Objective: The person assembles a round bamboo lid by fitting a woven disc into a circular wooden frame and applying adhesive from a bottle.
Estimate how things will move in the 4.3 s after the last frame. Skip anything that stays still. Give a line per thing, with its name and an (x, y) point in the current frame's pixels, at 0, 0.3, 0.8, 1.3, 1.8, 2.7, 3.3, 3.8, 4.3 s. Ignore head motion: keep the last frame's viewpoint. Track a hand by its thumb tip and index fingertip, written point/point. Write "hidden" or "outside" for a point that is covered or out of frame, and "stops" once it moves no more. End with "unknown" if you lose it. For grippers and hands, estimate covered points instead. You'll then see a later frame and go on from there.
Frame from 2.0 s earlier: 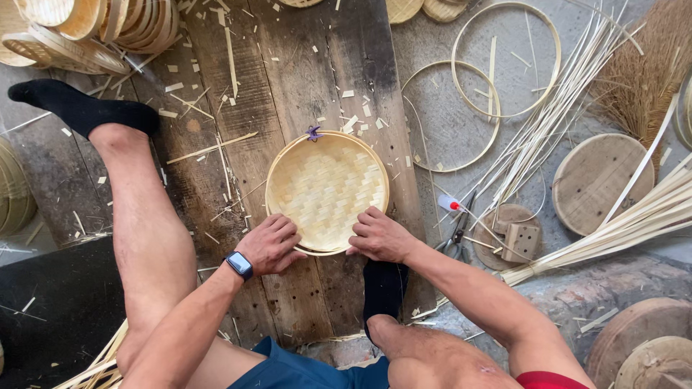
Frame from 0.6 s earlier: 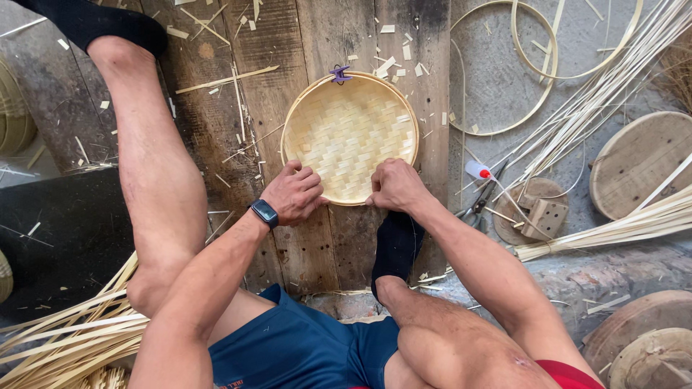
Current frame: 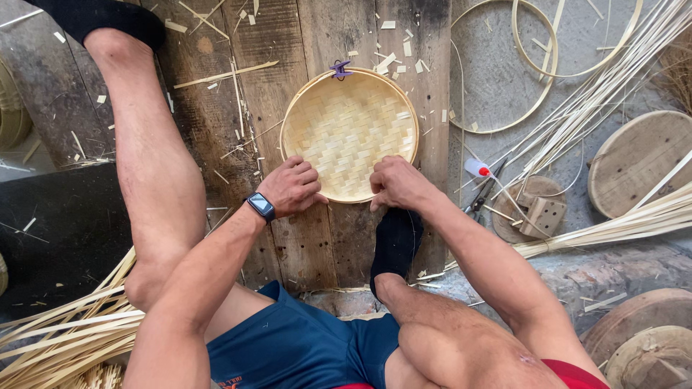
round woven bamboo lid: (349, 135) (346, 129) (345, 121) (347, 120) (347, 120) (348, 127) (346, 125) (339, 123) (338, 127)
left hand: (325, 199)/(309, 190) (328, 199)/(313, 187) (322, 190)/(316, 184) (326, 188)/(318, 183) (331, 186)/(323, 180) (336, 192)/(318, 183) (339, 191)/(319, 182) (342, 189)/(322, 181) (343, 189)/(325, 181)
right hand: (371, 209)/(380, 193) (367, 200)/(362, 195) (366, 191)/(369, 183) (365, 185)/(372, 176) (367, 186)/(371, 180) (352, 59)/(381, 69) (309, 73)/(329, 65) (359, 61)/(381, 70) (384, 81)/(397, 90)

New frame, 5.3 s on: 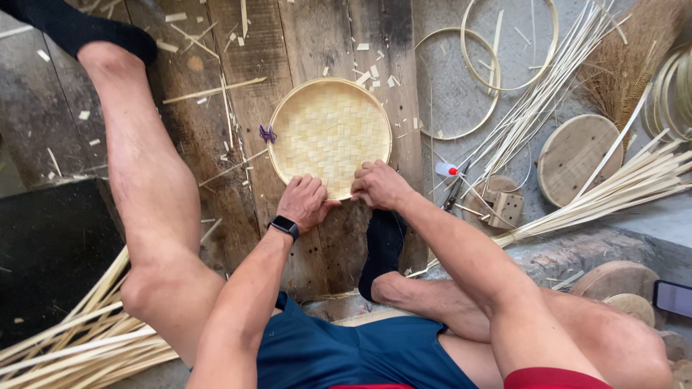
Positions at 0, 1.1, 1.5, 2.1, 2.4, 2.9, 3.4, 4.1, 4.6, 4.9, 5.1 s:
round woven bamboo lid: (330, 138) (333, 137) (331, 135) (333, 133) (334, 130) (332, 130) (321, 111) (320, 112) (323, 115) stops
purple clip: (267, 134) (267, 134) (263, 112) stops
left hand: (338, 201)/(320, 195) (326, 197)/(312, 188) (324, 193)/(310, 186) (318, 196)/(313, 187) (315, 192)/(315, 186) (314, 190)/(308, 183) (312, 177)/(310, 172) (308, 176)/(309, 164) (299, 165)/(284, 166) (301, 175)/(288, 183) (301, 174)/(283, 178)
right hand: (354, 200)/(357, 195) (318, 160)/(316, 138) (272, 117)/(271, 113) (325, 200)/(326, 191) (341, 196)/(333, 189) (334, 199)/(337, 191) (331, 179)/(328, 171) (327, 179)/(337, 172) (326, 182)/(339, 171) (317, 183)/(334, 175) (321, 192)/(332, 176)

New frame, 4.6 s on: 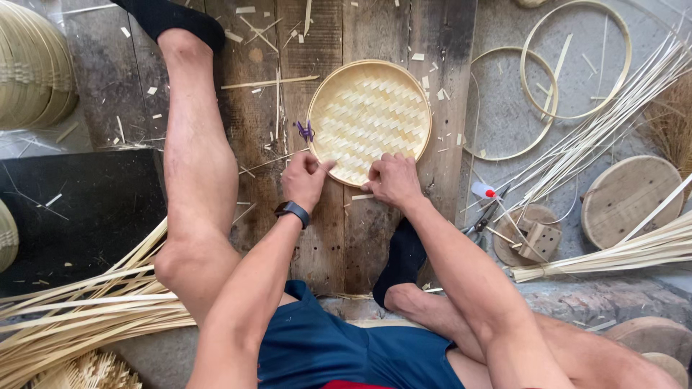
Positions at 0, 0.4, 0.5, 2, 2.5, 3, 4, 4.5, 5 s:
round woven bamboo lid: (369, 123) (369, 122) (369, 127) (367, 117) (402, 143) (378, 151) (368, 118) (366, 130) (348, 130)
left hand: (337, 169)/(322, 167) (336, 179)/(322, 184) (337, 178)/(318, 179) (366, 187)/(358, 185) (397, 194)/(394, 179) (371, 211)/(367, 203) (366, 192)/(362, 187) (372, 193)/(364, 192) (356, 196)/(363, 190)
right hand: (360, 190)/(374, 182) (351, 190)/(369, 185) (353, 200)/(367, 186) (390, 178)/(402, 169) (411, 199)/(430, 177) (406, 215)/(420, 182) (400, 193)/(409, 173) (388, 191)/(400, 179) (407, 166)/(416, 151)

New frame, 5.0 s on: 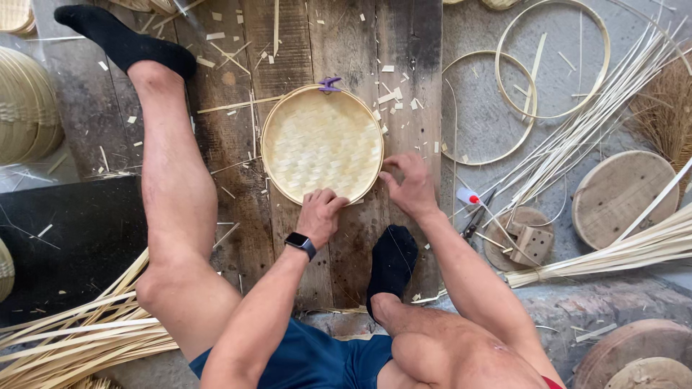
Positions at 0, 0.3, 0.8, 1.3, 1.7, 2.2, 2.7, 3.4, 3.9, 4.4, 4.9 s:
round woven bamboo lid: (322, 146) (331, 136) (341, 141) (332, 151) (323, 155) (324, 150) (336, 139) (336, 147) (342, 166) (347, 171) (340, 186)
purple clip: (329, 84) (329, 84) (329, 84) (400, 151) (404, 131) stops
left hand: (337, 208)/(343, 201) (328, 200)/(325, 196) (306, 187)/(309, 183) (282, 180)/(270, 160) (310, 180)/(304, 171) (343, 211)/(337, 209) (331, 208)/(328, 204) (343, 201)/(341, 198) (289, 176)/(283, 170) (293, 181)/(282, 152) (355, 210)/(352, 194)
right hand: (379, 176)/(387, 162) (352, 202)/(358, 185) (355, 201)/(364, 190) (403, 154)/(408, 151) (406, 160)/(422, 147) (368, 193)/(385, 187) (368, 208)/(373, 189) (377, 190)/(391, 172) (396, 177)/(402, 156) (405, 175)/(402, 157) (366, 208)/(363, 190)

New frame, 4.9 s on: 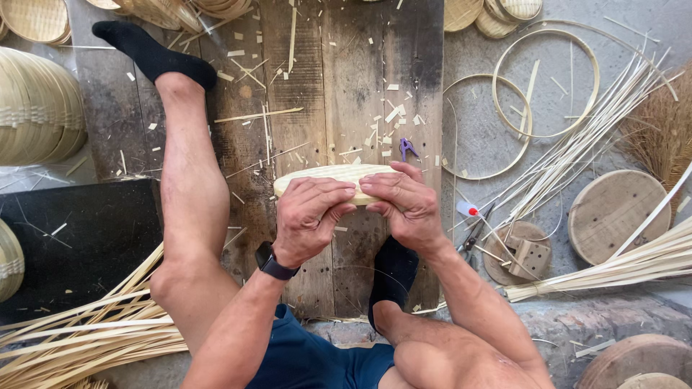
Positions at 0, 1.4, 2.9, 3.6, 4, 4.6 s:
round woven bamboo lid: (341, 184) (344, 162) (333, 167) (324, 186) (327, 196) (346, 204)
glue bottle with red cap: (467, 209) (467, 209) (415, 186) (367, 182) (366, 181) (429, 172)
left hand: (353, 206)/(351, 191) (285, 176)/(285, 163) (284, 182)/(286, 166) (302, 197)/(300, 172) (304, 199)/(303, 173) (304, 198)/(307, 174)
right hand: (364, 206)/(361, 188) (413, 186)/(419, 171) (408, 192)/(422, 173) (357, 190)/(358, 167) (355, 189)/(356, 165) (428, 185)/(429, 159)

